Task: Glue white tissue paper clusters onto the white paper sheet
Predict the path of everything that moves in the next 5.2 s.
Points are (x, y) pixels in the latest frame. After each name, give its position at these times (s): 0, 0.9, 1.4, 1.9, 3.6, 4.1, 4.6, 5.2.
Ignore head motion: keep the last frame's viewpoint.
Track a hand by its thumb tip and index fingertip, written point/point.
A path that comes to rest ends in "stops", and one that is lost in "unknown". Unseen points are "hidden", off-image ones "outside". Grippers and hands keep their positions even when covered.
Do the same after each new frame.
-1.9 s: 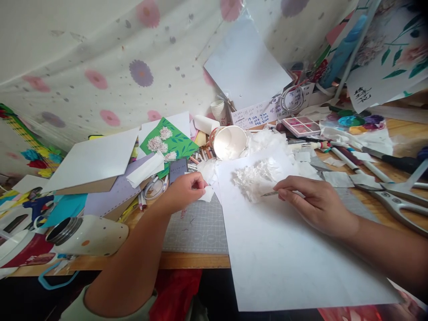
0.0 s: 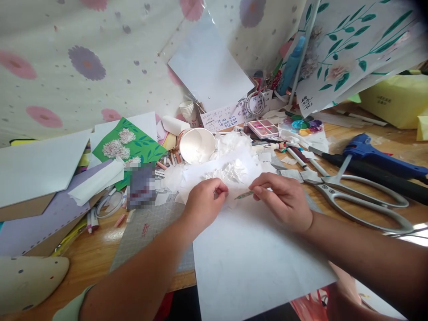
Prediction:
flat wooden craft stick: (248, 193) (243, 186) (241, 184) hidden (254, 188) (281, 188) (243, 174) (254, 168)
small white tissue square: (229, 197) (222, 197) (221, 200) (225, 201) hidden hidden hidden hidden
small white tissue square: hidden hidden hidden hidden (182, 190) (220, 191) (227, 191) (231, 192)
left hand: (223, 193)/(225, 196) (213, 190)/(217, 190) (209, 206)/(219, 204) (222, 217)/(232, 197) (183, 194)/(185, 194) (218, 189)/(219, 179) (230, 193)/(226, 183) (225, 188)/(227, 189)
right hand: (257, 187)/(252, 195) (250, 179)/(248, 186) (248, 177)/(246, 183) (264, 190)/(255, 189) (266, 197)/(257, 202) (269, 195)/(268, 197) (236, 190)/(239, 185) (259, 161)/(252, 169)

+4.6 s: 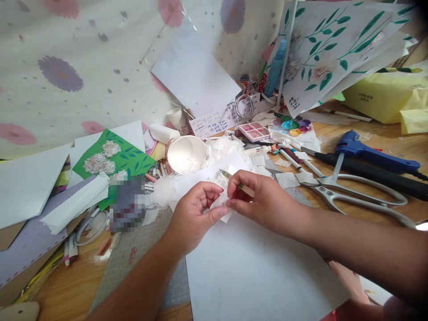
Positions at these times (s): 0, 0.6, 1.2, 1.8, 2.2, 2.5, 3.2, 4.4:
flat wooden craft stick: (238, 184) (249, 176) (245, 185) (241, 191) (249, 181) (249, 186) hidden (233, 175)
left hand: (225, 205)/(220, 194) (220, 198)/(222, 200) (214, 198)/(225, 198) (212, 200)/(215, 199) (218, 209)/(224, 204) (216, 211)/(225, 215) (213, 202)/(215, 194) (208, 196)/(213, 204)
right hand: (231, 203)/(234, 197) (253, 169)/(247, 177) (239, 185)/(237, 191) (237, 192)/(234, 198) (243, 178)/(243, 187) (251, 182)/(248, 189) (292, 169)/(303, 171) (225, 172)/(232, 181)

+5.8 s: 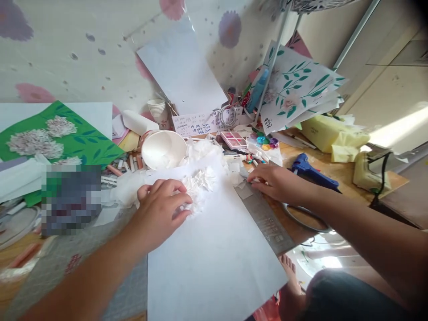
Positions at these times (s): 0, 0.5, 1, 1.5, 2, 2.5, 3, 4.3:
flat wooden craft stick: (258, 180) (258, 193) (252, 187) (245, 180) (214, 193) (206, 207) (219, 185) (201, 189)
small white tissue square: (245, 191) (241, 195) (230, 193) (217, 190) (193, 201) (186, 213) (193, 212) hidden
left hand: (186, 208)/(188, 206) (185, 214)/(186, 207) (184, 210)/(185, 206) (184, 215)/(185, 216) (187, 222)/(191, 215) (176, 227)/(186, 226) (183, 225)/(192, 217) (177, 232)/(192, 225)
right hand: (253, 181)/(251, 183) (249, 196)/(252, 200) unknown

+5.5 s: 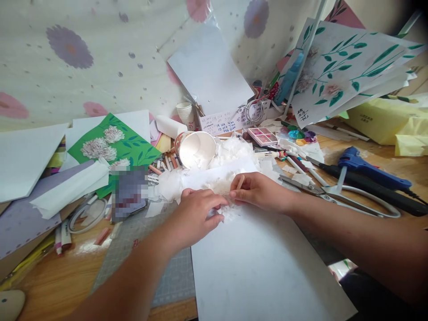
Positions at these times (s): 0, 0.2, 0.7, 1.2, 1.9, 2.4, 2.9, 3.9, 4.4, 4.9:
flat wooden craft stick: (239, 185) (236, 185) (241, 179) (249, 180) (250, 192) stops
left hand: (221, 214)/(227, 209) (221, 212)/(226, 209) (221, 208)/(224, 209) (227, 208)/(227, 199) (207, 197)/(201, 195) (222, 212)/(227, 210) (221, 215)/(226, 222) (215, 212)/(222, 214) (217, 213)/(226, 216) (214, 211)/(226, 216)
right hand: (229, 196)/(234, 197) (227, 194)/(233, 198) (229, 187)/(238, 192) (236, 185)/(241, 190) (239, 199)/(239, 199) (239, 198)/(239, 200) (239, 200)/(238, 202) (241, 199)/(240, 201) (239, 200)/(237, 202) (240, 196)/(240, 199)

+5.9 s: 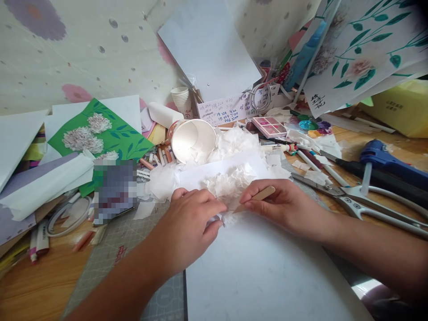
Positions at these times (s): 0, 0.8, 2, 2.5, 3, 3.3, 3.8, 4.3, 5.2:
flat wooden craft stick: (256, 198) (265, 181) (242, 177) (245, 181) (254, 169) (257, 173) (237, 187) (233, 184) (283, 182)
small white tissue square: hidden hidden (220, 203) (224, 204) (232, 211) (232, 209) (232, 214) (228, 213) (221, 208)
left hand: (216, 219)/(227, 216) (208, 222)/(230, 225) (221, 203)/(219, 199) (216, 197)/(215, 197) (218, 204)/(223, 209) (218, 204)/(222, 210) (221, 207)/(227, 213) (227, 215)/(224, 211) (219, 204)/(226, 199)
right hand: (245, 203)/(244, 205) (254, 185)/(256, 197) (222, 192)/(227, 195) (230, 201)/(236, 205) (237, 180)/(235, 182) (243, 163)/(236, 177) (233, 193)/(240, 202) (231, 193)/(237, 204) (281, 165)/(294, 182)

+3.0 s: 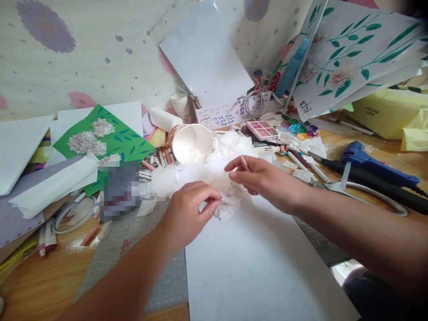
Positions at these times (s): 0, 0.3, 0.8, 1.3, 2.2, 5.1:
flat wooden craft stick: (245, 167) (247, 170) (232, 184) (228, 182) (268, 177) (352, 203)
small white tissue square: (227, 205) (227, 204) (227, 208) (223, 208) (218, 203) hidden
left hand: (214, 199)/(218, 204) (214, 200)/(218, 205) (218, 203)/(223, 208) (223, 210)/(220, 207) (216, 199)/(221, 195) (156, 164)/(153, 164)
right hand: (231, 177)/(229, 179) (235, 161)/(229, 175) (228, 189)/(234, 197) (226, 189)/(232, 199) (266, 162)/(277, 176) (344, 205)/(325, 204)

